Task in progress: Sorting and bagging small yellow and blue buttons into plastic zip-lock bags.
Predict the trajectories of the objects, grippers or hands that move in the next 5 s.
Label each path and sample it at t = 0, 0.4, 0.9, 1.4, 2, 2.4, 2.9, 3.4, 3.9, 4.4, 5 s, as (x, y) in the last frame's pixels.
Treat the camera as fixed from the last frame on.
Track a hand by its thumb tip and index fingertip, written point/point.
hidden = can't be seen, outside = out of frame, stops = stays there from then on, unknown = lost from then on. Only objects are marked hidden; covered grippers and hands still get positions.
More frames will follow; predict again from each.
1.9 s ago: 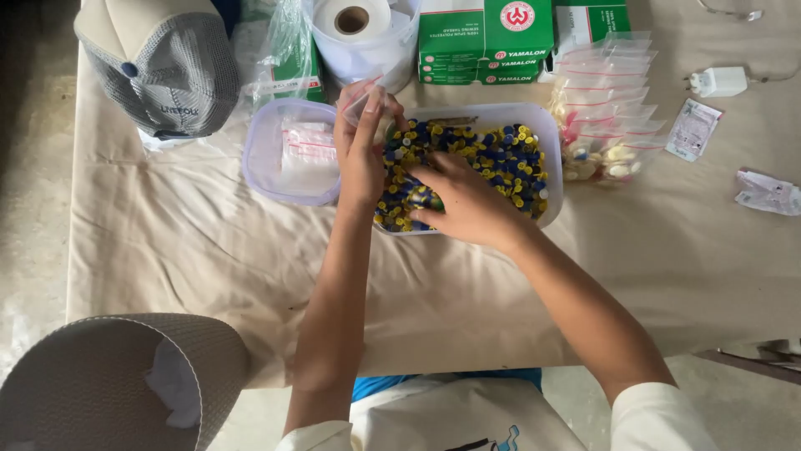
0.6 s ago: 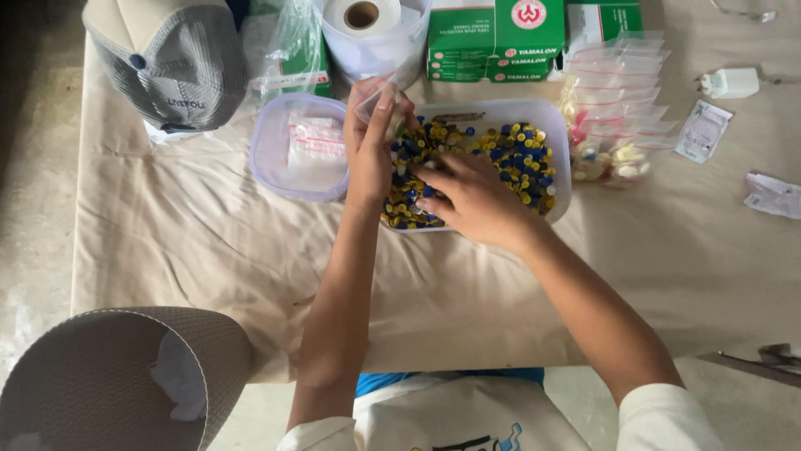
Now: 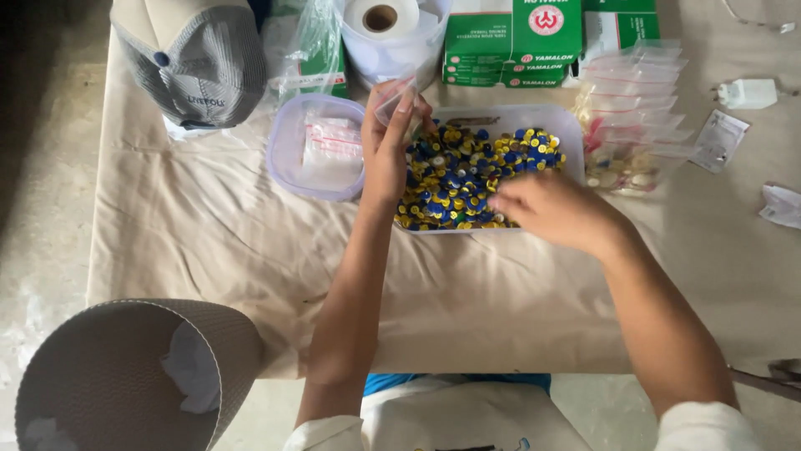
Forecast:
small clear zip-lock bag of buttons: (403, 108) (409, 106) (453, 123) (450, 121) (468, 102) (632, 35) (620, 41) (579, 53) (575, 54) (561, 62) (463, 88)
left hand: (407, 100)/(413, 88) (392, 102)/(421, 69) (478, 147)/(459, 96) (461, 125)/(463, 110) (435, 124)/(451, 89) (506, 188)/(504, 190) (551, 194)/(532, 212) (552, 180)/(525, 199) (550, 187)/(535, 206) (494, 124)/(474, 145) (472, 102)/(475, 95)
right hand: (493, 202)/(525, 218) (441, 155)/(452, 166) (506, 114)/(503, 101) (507, 105)/(498, 96) (462, 142)/(464, 140) (589, 81)/(600, 61) (585, 80)/(597, 62) (554, 91)/(558, 72) (554, 91)/(558, 71) (546, 100)/(551, 80) (513, 128)/(520, 113)

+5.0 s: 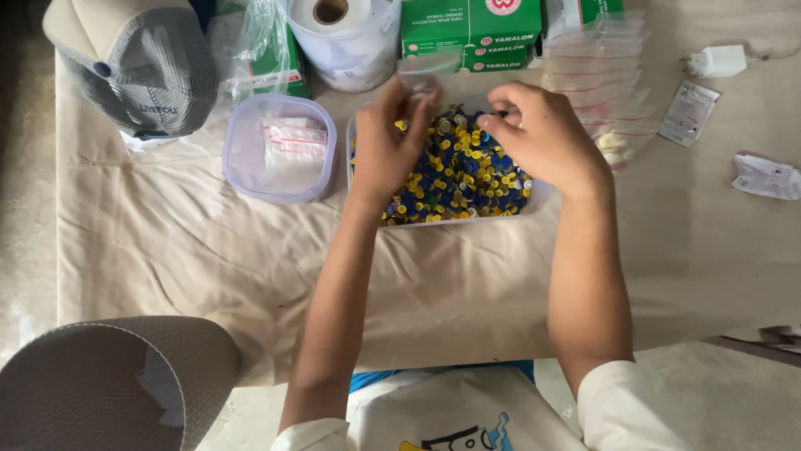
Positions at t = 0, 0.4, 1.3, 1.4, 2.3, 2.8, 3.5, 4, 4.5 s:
small clear zip-lock bag of buttons: (423, 83) (407, 79) (403, 78) (404, 78) (392, 76) stops
left hand: (432, 97)/(436, 89) (413, 91)/(412, 104) (405, 95)/(401, 112) (406, 94)/(401, 112) (404, 88)/(403, 99) (404, 87)/(403, 99) (404, 89)/(382, 119) (406, 87)/(399, 107) (404, 88)/(391, 115)
right hand: (482, 120)/(489, 104) (436, 137)/(454, 117) (462, 173)/(474, 158) (443, 165)/(458, 143) (488, 177)/(496, 150) (454, 149)/(469, 124) (489, 168)/(517, 197) (452, 224)/(451, 216) (462, 176)/(446, 163)

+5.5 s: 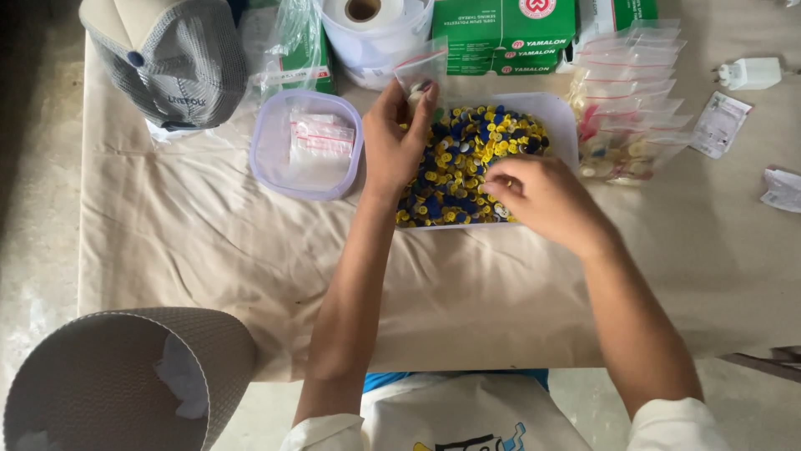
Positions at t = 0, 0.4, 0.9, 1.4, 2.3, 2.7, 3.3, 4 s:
small clear zip-lock bag of buttons: (421, 76) (430, 86) (457, 137) (448, 151) (439, 151) (454, 164) (459, 145) (417, 126)
white button with dark ring: hidden (485, 154) (512, 107) (472, 137) (429, 130) (444, 151) (483, 115) hidden
left hand: (433, 90)/(430, 101) (440, 97)/(420, 117) (452, 157)/(472, 140) (487, 177)/(466, 158) (480, 171)/(467, 158) (483, 179)/(470, 163) (474, 166)/(479, 142) (400, 102)/(443, 93)
right hand: (489, 187)/(486, 185) (498, 147)/(485, 149) (527, 99)/(520, 98) (483, 125)/(478, 128) (467, 117)/(460, 125) (448, 148)/(437, 141) (495, 105)/(499, 107) (518, 142)/(515, 122)

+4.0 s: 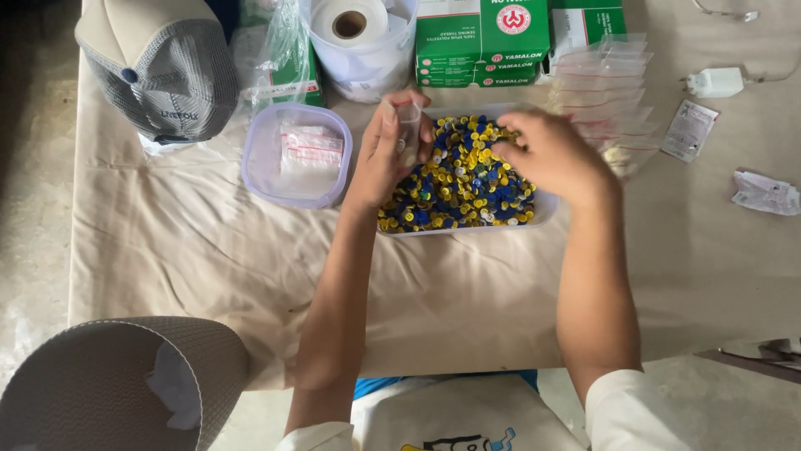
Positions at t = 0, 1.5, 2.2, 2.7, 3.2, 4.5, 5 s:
small clear zip-lock bag of buttons: (404, 133) (380, 129) (380, 128) (378, 128) (362, 126) (364, 127) (357, 124)
left hand: (388, 110)/(429, 102) (357, 101)/(397, 91) (358, 102)/(398, 92) (355, 102)/(396, 92) (326, 102)/(372, 91) (326, 103)/(373, 91) (318, 104)/(366, 89)
right hand: (501, 147)/(498, 129) (456, 213)/(452, 138) (486, 125)/(484, 120) (485, 112)/(490, 130) (399, 219)/(392, 161) (459, 169)/(437, 147) (458, 175)/(442, 162)

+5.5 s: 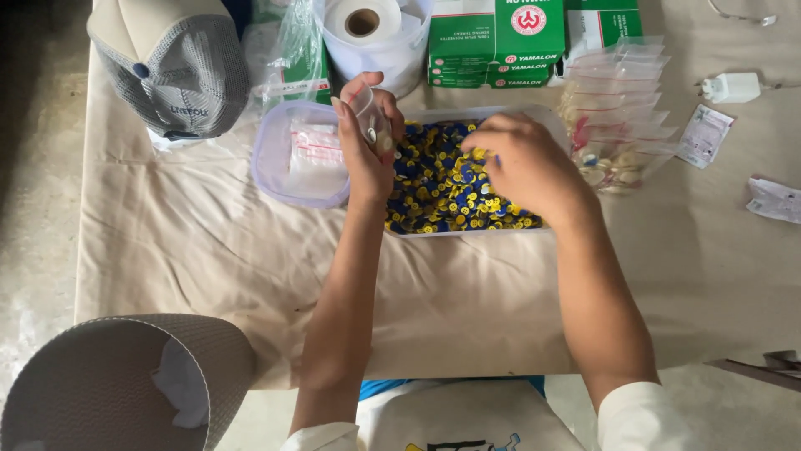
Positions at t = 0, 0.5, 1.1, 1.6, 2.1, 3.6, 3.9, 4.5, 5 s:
small clear zip-lock bag of buttons: (373, 123) (372, 121) (405, 109) (426, 118) (460, 146) (466, 154) (453, 136) (441, 123) (437, 114)
small bunch of yellow and blue buttons: hidden hidden (502, 134) (517, 128) (497, 156) hidden hidden hidden hidden
left hand: (336, 102)/(379, 81) (331, 100)/(380, 81) (416, 110)/(421, 96) (452, 129)/(438, 92) (484, 171)/(466, 120) (488, 170)/(469, 136) (455, 139)/(465, 117) (427, 114)/(430, 94) (457, 126)/(435, 125)
right hand: (493, 154)/(463, 148) (443, 201)/(442, 188) (494, 140)/(481, 128) (519, 127)/(500, 114) (495, 159)/(487, 148) (508, 134)/(458, 127) (517, 116)/(493, 80) (441, 155)/(446, 149) (451, 162)/(465, 130)

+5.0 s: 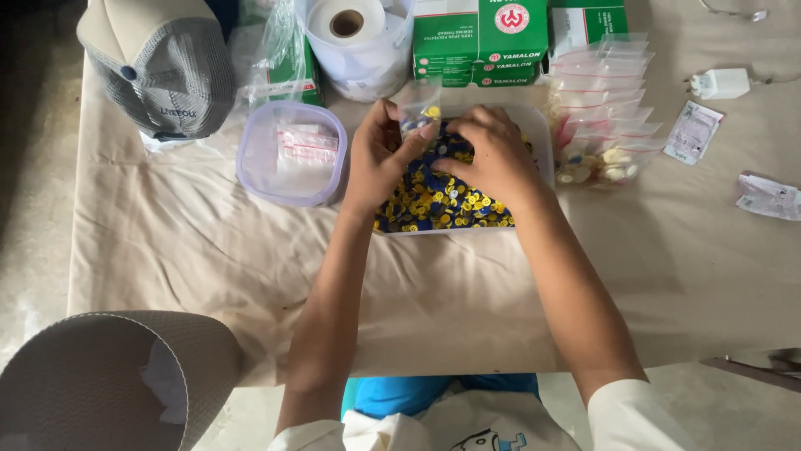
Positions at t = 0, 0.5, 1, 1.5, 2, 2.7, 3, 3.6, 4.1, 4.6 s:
small clear zip-lock bag of buttons: (418, 115) (385, 119) (376, 127) (377, 124) (386, 119) (389, 113) (397, 114) (406, 119) stops
handful of yellow and blue buttons: hidden hidden hidden hidden hidden (470, 116) (465, 126) (458, 143) (467, 139) (480, 128)
left hand: (438, 127)/(416, 126) (363, 104)/(399, 101) (352, 118)/(386, 97) (338, 99)/(390, 83) (366, 106)/(396, 82) (405, 121)/(394, 87) (413, 123)/(403, 93) (427, 126)/(414, 102) (422, 125)/(413, 105) (422, 122)/(412, 104)
right hand: (436, 162)/(449, 131) (438, 155)/(430, 134) (428, 166)/(436, 137) (437, 141)/(435, 138) (425, 189)/(422, 157) (458, 119)/(448, 106) (458, 149)/(457, 143) (446, 157)/(440, 134) (472, 119)/(445, 105) (487, 101)/(459, 104)

